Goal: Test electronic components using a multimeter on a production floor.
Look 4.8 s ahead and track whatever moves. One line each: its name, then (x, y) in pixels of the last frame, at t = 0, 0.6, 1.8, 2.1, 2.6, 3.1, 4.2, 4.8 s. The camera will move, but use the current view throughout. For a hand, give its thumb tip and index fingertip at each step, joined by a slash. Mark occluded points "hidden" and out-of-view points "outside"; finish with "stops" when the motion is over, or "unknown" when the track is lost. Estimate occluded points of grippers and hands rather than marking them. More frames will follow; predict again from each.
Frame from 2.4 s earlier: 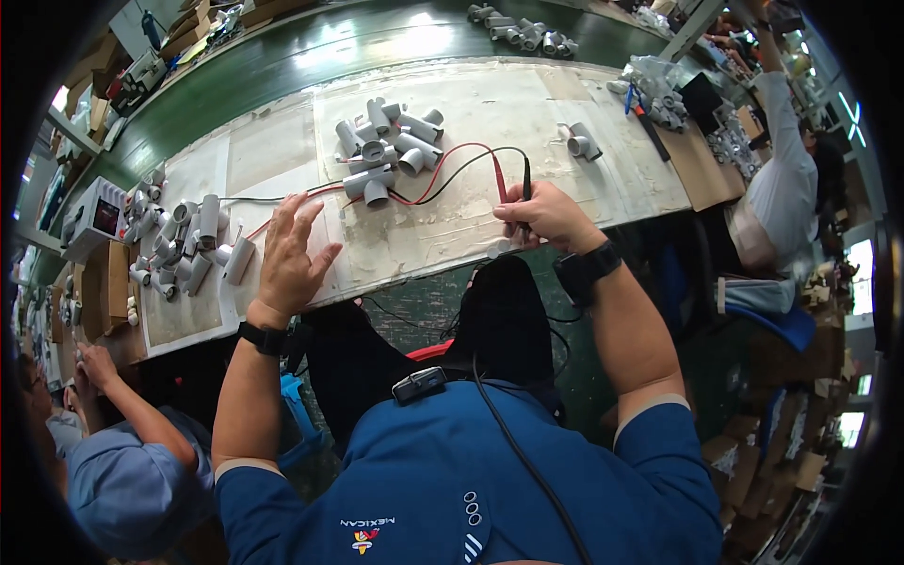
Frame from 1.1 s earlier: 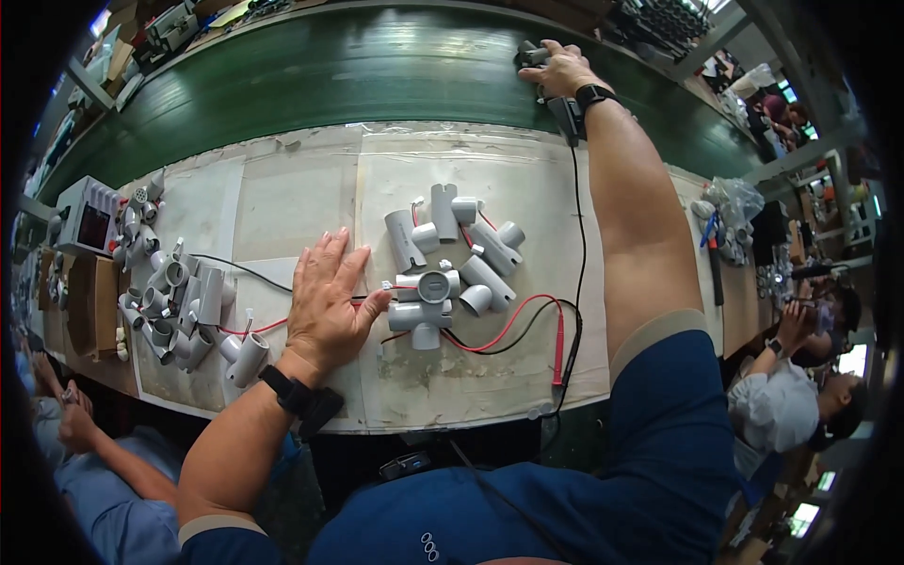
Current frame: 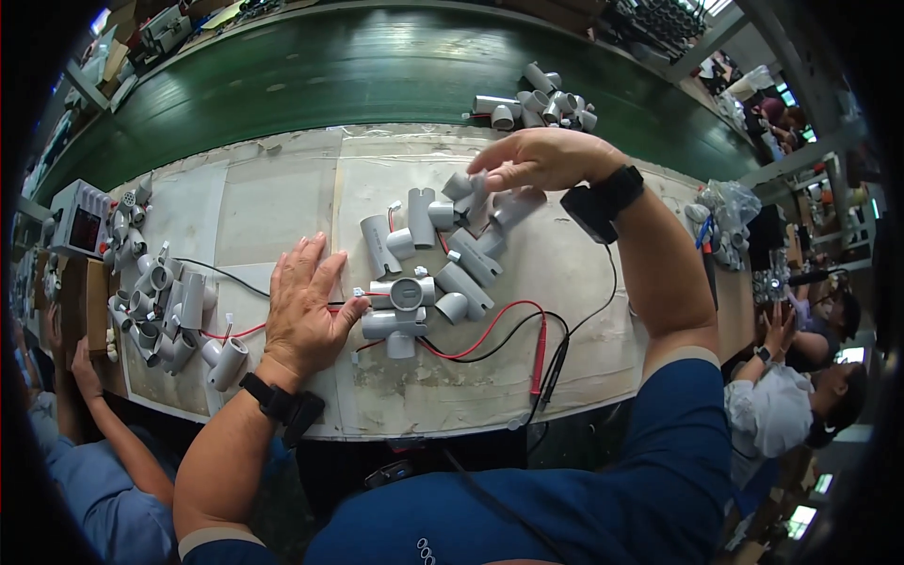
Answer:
black test probe: (555, 367) (555, 367) (555, 367) (555, 367) (555, 367) (555, 367) (564, 355) (542, 347)
gray T-shaped component: (394, 328) (394, 328) (394, 328) (394, 328) (394, 328) (394, 328) (364, 378) (323, 382)
gray T-shaped component: hidden (480, 74) (381, 152) (341, 224) stops
left hand: (365, 303)/(337, 255) (370, 302)/(342, 254) (363, 290)/(341, 249) (335, 281)/(322, 267) (316, 287)/(319, 283) (334, 324)/(337, 311) (360, 387)/(348, 361) (336, 383)/(313, 353)
right hand: (483, 160)/(474, 145) (483, 93)/(481, 88) (410, 160)/(393, 133) (423, 98)/(429, 91) (532, 169)/(557, 132) (622, 273)/(622, 258) (560, 327)/(580, 317) (531, 311)/(537, 307)

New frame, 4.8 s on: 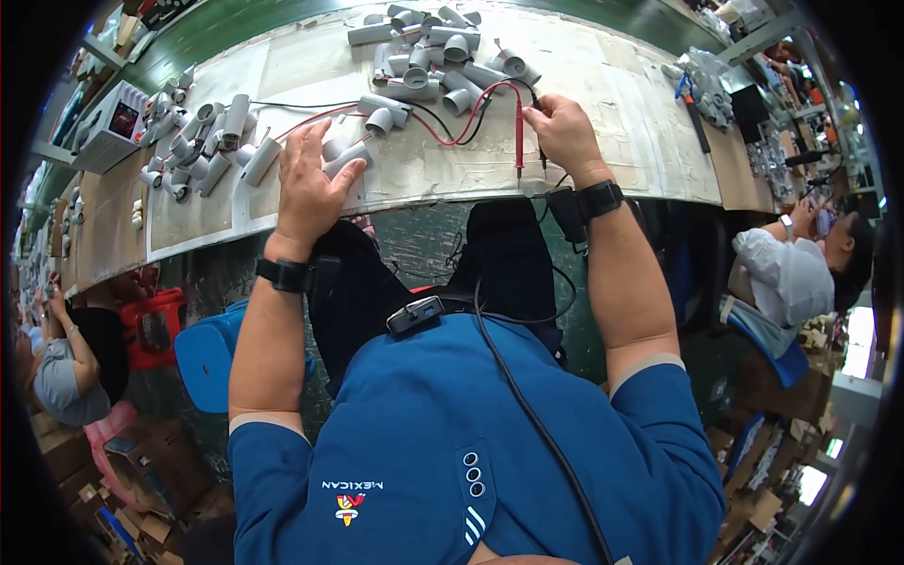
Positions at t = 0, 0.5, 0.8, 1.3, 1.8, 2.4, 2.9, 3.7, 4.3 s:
red test probe: (518, 138) (498, 125) (447, 122) (446, 134) (467, 123) (490, 134) (505, 129) (407, 135) (380, 149)
black test probe: (541, 138) (514, 125) (523, 118) (503, 135) (501, 139) (507, 143) (516, 140) (424, 148) (403, 156)
gray T-shaped component: (346, 158) (342, 166) (342, 166) (342, 166) (342, 166) (347, 138) (366, 175) (364, 231) (369, 235)
left hand: (358, 160)/(340, 129) (504, 153)/(493, 146) (464, 135)/(465, 132) (461, 153)/(453, 129) (466, 145)/(474, 108) (383, 146)/(364, 105) (371, 191)/(361, 163) (380, 243)/(368, 226) (386, 248)/(372, 226)
right hand: (525, 109)/(531, 112) (505, 101)/(501, 110) (508, 120)/(512, 124) (471, 150)/(474, 152) (472, 154)/(469, 149) (478, 156)/(477, 151) (483, 146)/(483, 141) (393, 161)/(391, 146) (370, 176)/(368, 158)

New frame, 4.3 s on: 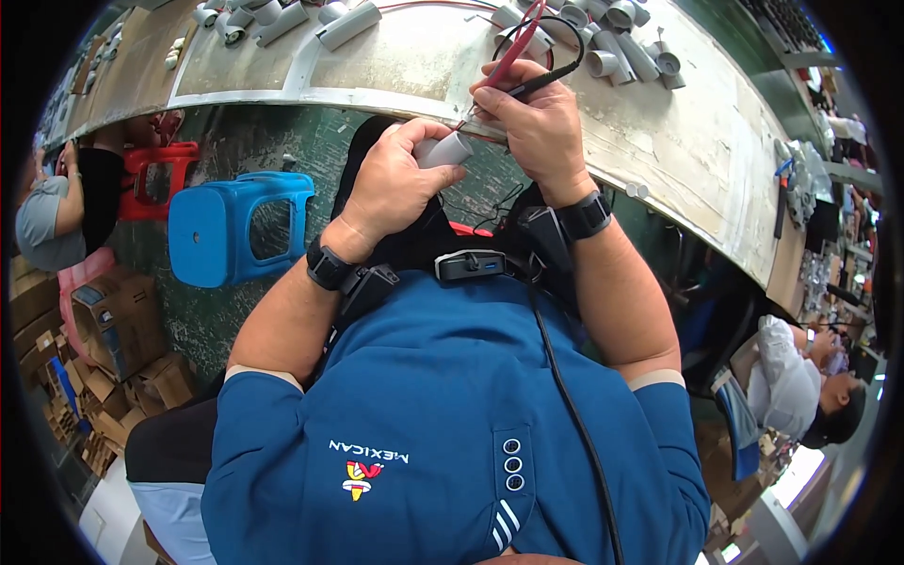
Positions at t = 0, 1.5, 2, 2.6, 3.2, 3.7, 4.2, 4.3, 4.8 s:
red test probe: (504, 66) hidden (573, 64) (625, 90) (596, 76) (556, 57) (544, 55) stops
black test probe: (530, 86) hidden (585, 92) (629, 115) (609, 101) (573, 84) stops
gray T-shaped component: (442, 151) (449, 150) (370, 111) hidden hidden hidden hidden hidden hidden
gray T-shaped component: (511, 23) (511, 23) (511, 23) (522, 37) (479, 32) (467, 68) stops
left hand: (461, 174)/(451, 143) (463, 175)/(450, 137) (390, 127)/(369, 93) (504, 39)/(532, 11) (503, 58)/(482, 31) (476, 91)/(467, 53) stops

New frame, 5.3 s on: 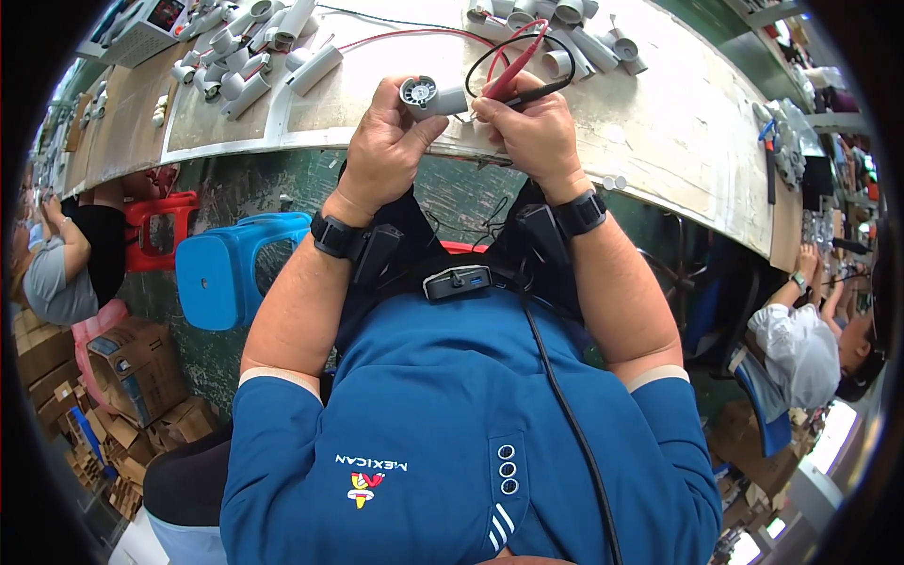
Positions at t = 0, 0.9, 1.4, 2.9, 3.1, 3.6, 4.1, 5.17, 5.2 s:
red test probe: (510, 73) (511, 86) (513, 85) (596, 110) (596, 110) (596, 110) (596, 110) (594, 94) (590, 91)
black test probe: (531, 96) (523, 107) (524, 103) (623, 130) (623, 130) (623, 130) (623, 130) (615, 110) (611, 107)
gray T-shaped component: (432, 97) (442, 102) (440, 102) (617, 5) hidden hidden hidden hidden hidden
left hand: (439, 122)/(430, 86) (443, 126)/(431, 88) (445, 127)/(432, 86) (480, 94)/(474, 56) (455, 108)/(451, 74) (471, 127)/(469, 102) (460, 118)/(459, 94) (586, 120)/(583, 109) (587, 119)/(585, 110)
right hand: (475, 102)/(482, 100) (475, 103)/(481, 97) (477, 100)/(483, 95) (600, 37)/outside unknown

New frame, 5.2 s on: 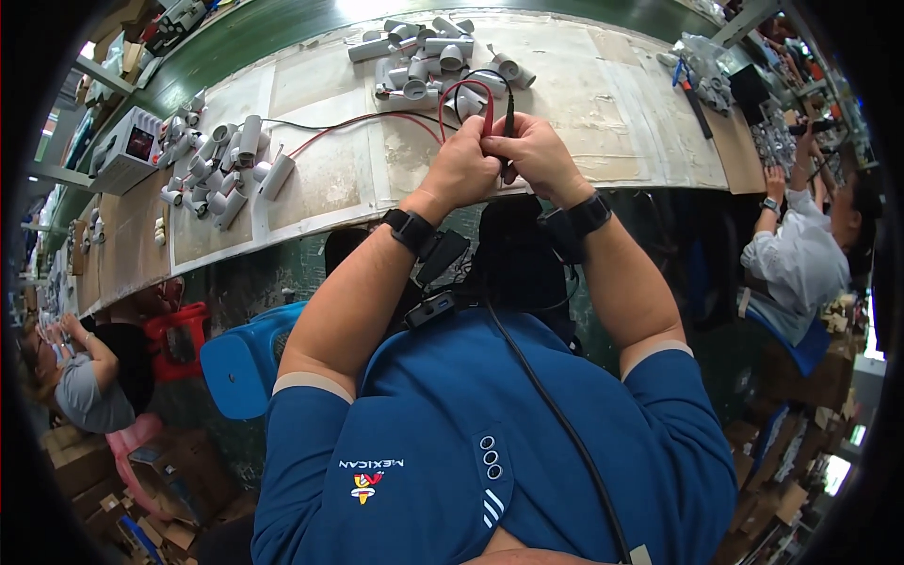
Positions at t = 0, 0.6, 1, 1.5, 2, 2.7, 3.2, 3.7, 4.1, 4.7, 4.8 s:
red test probe: (489, 124) (252, 52) (403, 132) (440, 135) (502, 105) (488, 102) (480, 129) (481, 121) (488, 123) (481, 132) (484, 139)
black test probe: (508, 130) (577, 47) (494, 137) (476, 137) (524, 128) (512, 119) (500, 133) (505, 128) (510, 131) (504, 141) (506, 146)
gray T-shaped component: (411, 96) (411, 96) (411, 96) (411, 96) (411, 96) (392, 120) (393, 189) (396, 207) (356, 166) stops
left hand: (499, 147)/(497, 140) (276, 50)/(298, 43) (419, 137)/(419, 136) (450, 149)/(446, 133) (410, 156)/(395, 130) (414, 128)/(367, 114) (410, 195)/(396, 178) (404, 211)/(403, 190) (425, 153)/(407, 128) (458, 178)/(463, 183) (454, 183)/(460, 188)
right hand: (484, 136)/(487, 141) (551, 37)/(542, 66) (463, 136)/(470, 151) (451, 158)/(453, 153) (495, 132)/(489, 127) (481, 121)/(478, 113) (468, 153)/(469, 149) (470, 143)/(469, 133) (475, 141)/(474, 131) (465, 153)/(463, 139) (465, 163)/(461, 150)

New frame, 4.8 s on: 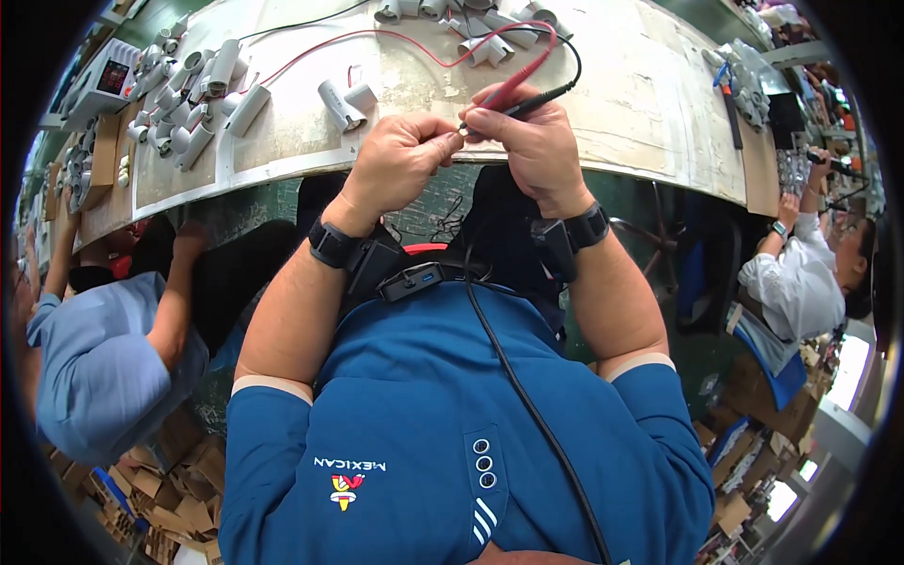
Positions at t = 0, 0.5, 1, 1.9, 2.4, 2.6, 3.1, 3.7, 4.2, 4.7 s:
red test probe: (506, 90) (496, 89) (489, 71) (453, 82) (412, 99) (408, 98) (400, 97) (418, 104) (400, 108) (469, 79)
black test probe: (530, 105) (525, 103) (516, 90) (488, 96) (452, 112) (447, 115) (432, 120) (447, 124) (428, 127) (496, 108)
gray T-shaped component: (345, 105) (345, 105) (360, 111) hidden hidden hidden hidden hidden hidden (245, 128)
left hand: (457, 137)/(463, 143) (443, 144)/(450, 150) (375, 76)/(356, 93) (379, 167)/(374, 169) (380, 169)/(372, 178) (382, 170)/(374, 181) (376, 169)/(371, 179) (388, 170)/(379, 179) (379, 169)/(373, 177) (237, 93)/(235, 98)
right hand: (475, 115)/(473, 99) (470, 108)/(462, 100) (465, 94)/(469, 96) (430, 98)/(424, 97) (388, 127)/(387, 124) unknown

